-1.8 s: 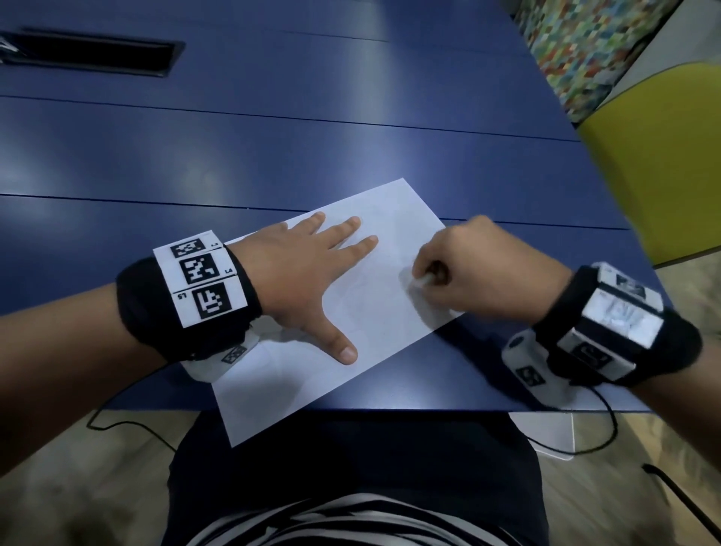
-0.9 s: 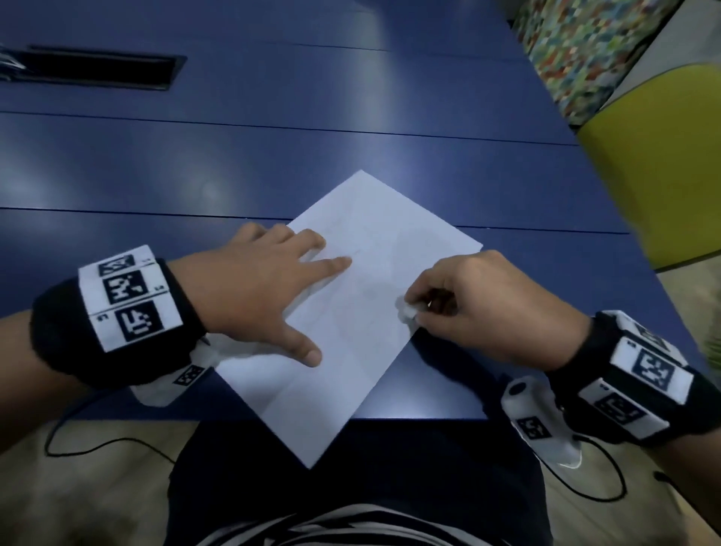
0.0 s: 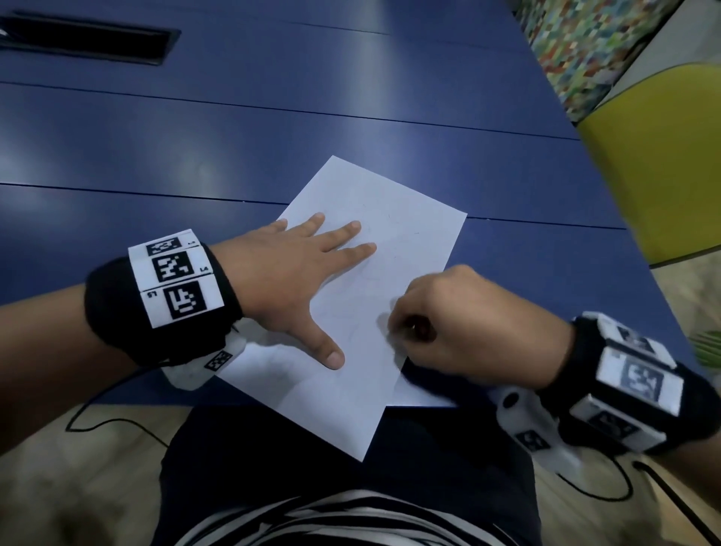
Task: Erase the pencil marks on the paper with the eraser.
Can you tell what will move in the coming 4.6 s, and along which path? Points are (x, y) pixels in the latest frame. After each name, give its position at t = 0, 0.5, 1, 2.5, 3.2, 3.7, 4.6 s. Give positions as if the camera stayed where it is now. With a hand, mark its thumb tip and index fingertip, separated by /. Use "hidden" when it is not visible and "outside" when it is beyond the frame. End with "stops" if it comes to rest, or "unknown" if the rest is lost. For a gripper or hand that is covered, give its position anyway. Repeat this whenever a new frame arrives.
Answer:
small white eraser: (397, 334) (407, 289) (385, 315) (387, 277) (395, 270) (392, 280) (381, 289)
left hand: (340, 366)/(371, 240) (338, 366)/(362, 233) (337, 366)/(363, 232) (338, 365)/(362, 233) (337, 366)/(362, 233) (331, 358)/(355, 228) (329, 359)/(344, 217)
right hand: (400, 332)/(398, 338) (417, 286)/(407, 292) (395, 317)/(392, 321) (398, 276)/(391, 284) (399, 270)/(393, 278) (400, 279)/(390, 283) (385, 289)/(377, 293)

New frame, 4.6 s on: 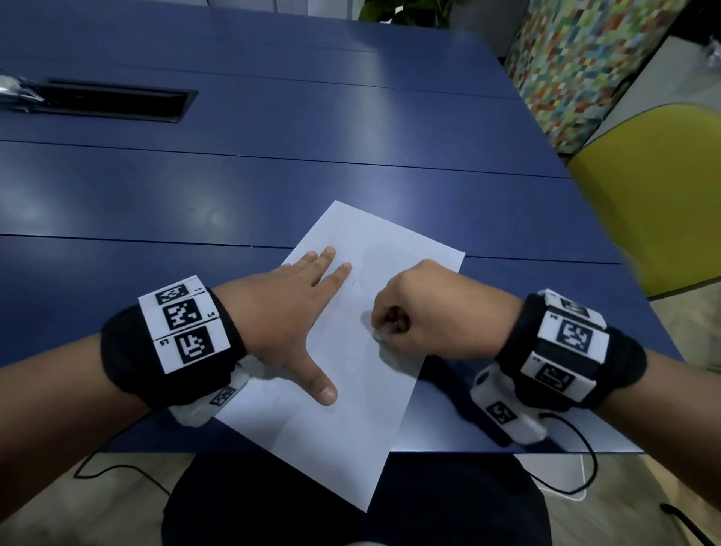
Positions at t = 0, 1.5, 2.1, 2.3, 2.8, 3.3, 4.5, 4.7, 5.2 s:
white sheet of paper: (345, 339) (345, 339) (345, 339) (345, 339) (345, 339) (345, 339) (378, 317) stops
small white eraser: (383, 331) (369, 314) (371, 300) (372, 290) (364, 313) (375, 310) (428, 266) (381, 292) (371, 291)
left hand: (333, 403)/(347, 260) (334, 402)/(338, 256) (334, 400)/(338, 255) (335, 400)/(338, 254) (335, 400)/(338, 254) (334, 401)/(337, 256) (315, 348)/(347, 278) (304, 359)/(349, 261) (309, 358)/(350, 260)
right hand: (387, 331)/(379, 335) (373, 311)/(370, 316) (375, 299)/(365, 302) (378, 290)/(363, 289) (363, 313)/(357, 312) (378, 308)/(373, 312) (440, 267)/(427, 268) (397, 291)/(379, 293) (382, 289)/(369, 296)

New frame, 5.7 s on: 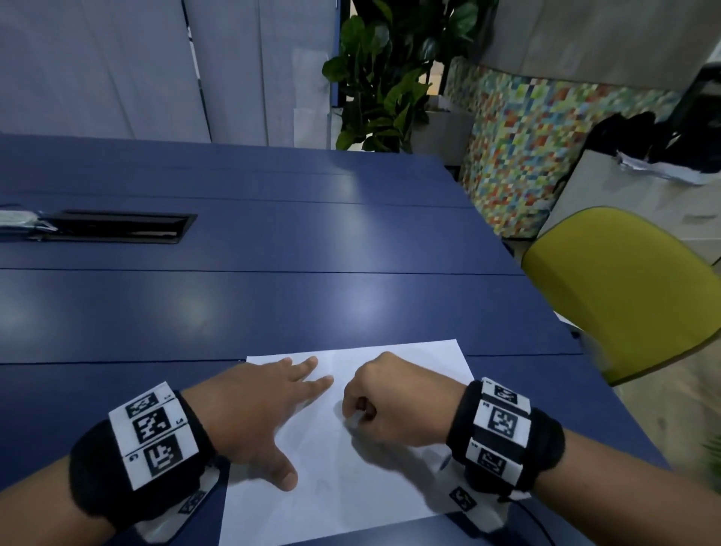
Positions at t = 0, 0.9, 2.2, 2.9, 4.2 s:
white sheet of paper: (363, 432) (363, 432) (363, 432) (361, 399) (361, 393)
small white eraser: (354, 419) (351, 422) (349, 431) (360, 382) (346, 395)
left hand: (297, 479)/(335, 368) (298, 480)/(328, 363) (290, 493)/(326, 367) (305, 452)/(324, 345) (309, 446)/(325, 341)
right hand: (365, 414)/(355, 425) (359, 420)/(353, 425) (355, 432)/(349, 433) (371, 382)/(359, 385) (357, 394)/(345, 398)

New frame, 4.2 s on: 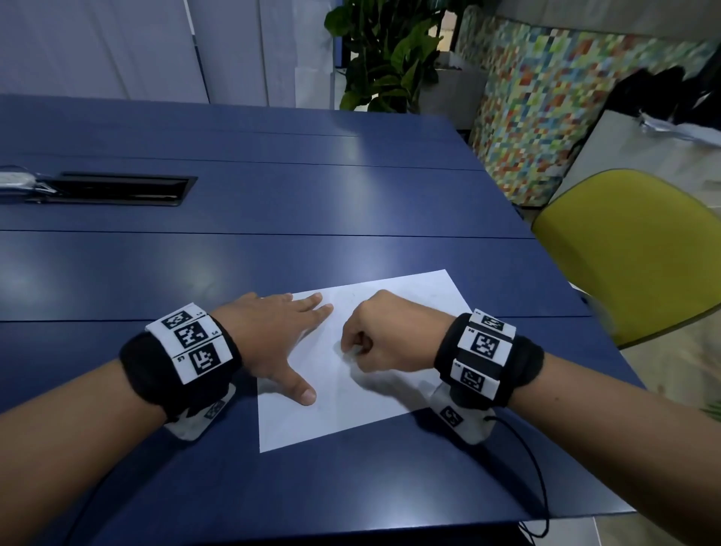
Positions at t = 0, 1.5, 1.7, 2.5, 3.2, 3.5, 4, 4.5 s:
small white eraser: (351, 352) (352, 359) (352, 364) (375, 327) (435, 359) (396, 394) (374, 404) (378, 377)
left hand: (315, 400)/(330, 302) (315, 404)/(326, 303) (313, 404)/(326, 303) (314, 402)/(326, 303) (282, 412)/(325, 337) (326, 438)/(337, 350) (340, 438)/(364, 328) (343, 438)/(365, 327)
right hand: (362, 351)/(350, 356) (361, 359)/(348, 355) (361, 365)/(349, 363) (385, 331)/(374, 329) (436, 367)/(431, 359) (397, 396)/(392, 390) (370, 399)/(380, 407) (379, 373)/(385, 379)

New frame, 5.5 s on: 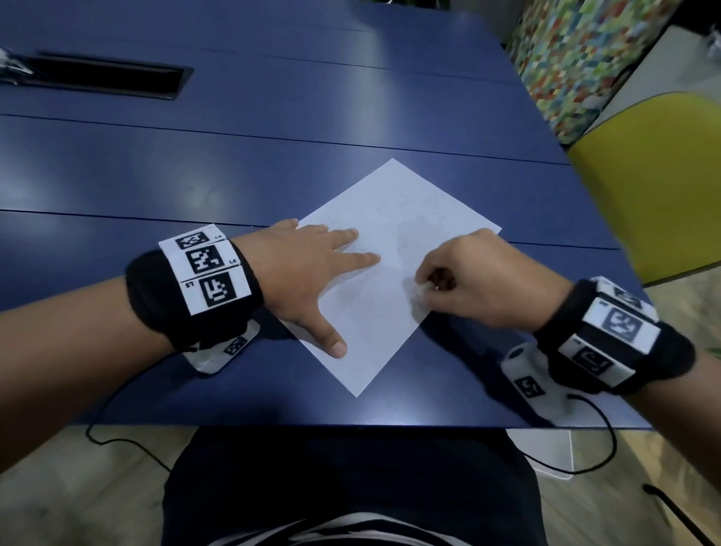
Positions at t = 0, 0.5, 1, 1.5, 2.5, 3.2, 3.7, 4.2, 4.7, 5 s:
white sheet of paper: (380, 268) (383, 288) (381, 292) (381, 292) (381, 292) (370, 326) (371, 325) (371, 325) (367, 330) (363, 326)
small white eraser: (424, 288) (425, 291) (408, 312) (424, 287) (424, 277) (436, 318) (419, 295) (403, 337) (439, 306) (418, 322)
left hand: (346, 352)/(379, 249) (358, 364)/(398, 258) (351, 367)/(386, 250) (351, 366)/(384, 248) (347, 368)/(383, 250) (361, 373)/(400, 261) (358, 375)/(381, 251) (358, 376)/(381, 251) (356, 370)/(382, 254) (356, 372)/(393, 253)
right hand: (423, 288)/(420, 288) (430, 288)/(424, 294) (413, 311)/(416, 318) (426, 288)/(424, 294) (427, 278)/(422, 283) (436, 314)/(432, 317) (422, 294)/(425, 303) (408, 336)/(419, 343) (440, 303)/(436, 307) (420, 320)/(422, 327)

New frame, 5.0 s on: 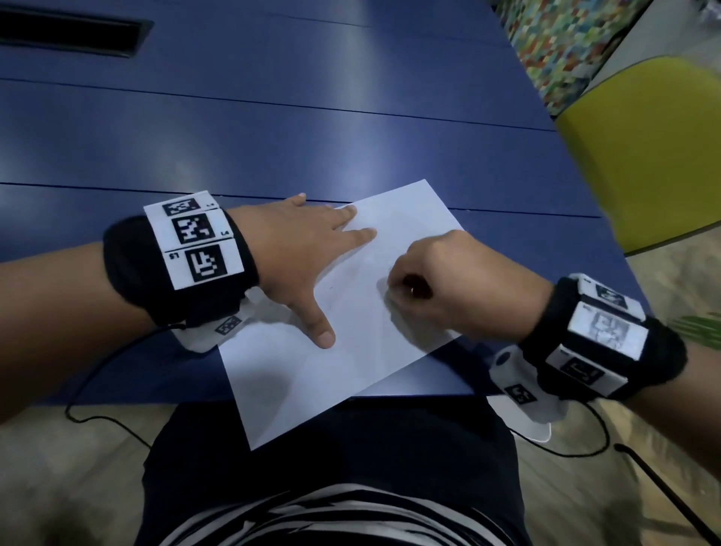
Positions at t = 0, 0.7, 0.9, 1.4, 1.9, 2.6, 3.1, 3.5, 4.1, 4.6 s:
white sheet of paper: (344, 302) (344, 302) (344, 302) (344, 302) (344, 302) (344, 302) (344, 302) (344, 302) (331, 279) (334, 280)
small white eraser: (397, 293) (385, 300) (407, 275) (401, 284) (398, 271) (397, 259) (404, 241) (394, 260) (424, 248) (392, 242)
left hand: (333, 344)/(372, 223) (332, 345)/(374, 223) (334, 344)/(374, 222) (336, 343)/(377, 219) (337, 331)/(369, 206) (337, 313)/(362, 193) (338, 313)/(363, 193) (339, 314)/(362, 193) (311, 308)/(361, 197) (336, 320)/(354, 202)
right hand: (399, 290)/(401, 298) (389, 299)/(393, 308) (413, 275)/(411, 282) (407, 282)/(408, 291) (407, 265)/(414, 274) (410, 257)/(410, 268) (417, 241)/(413, 251) (406, 259)/(407, 269) (436, 246)/(427, 252) (400, 242)/(390, 240)

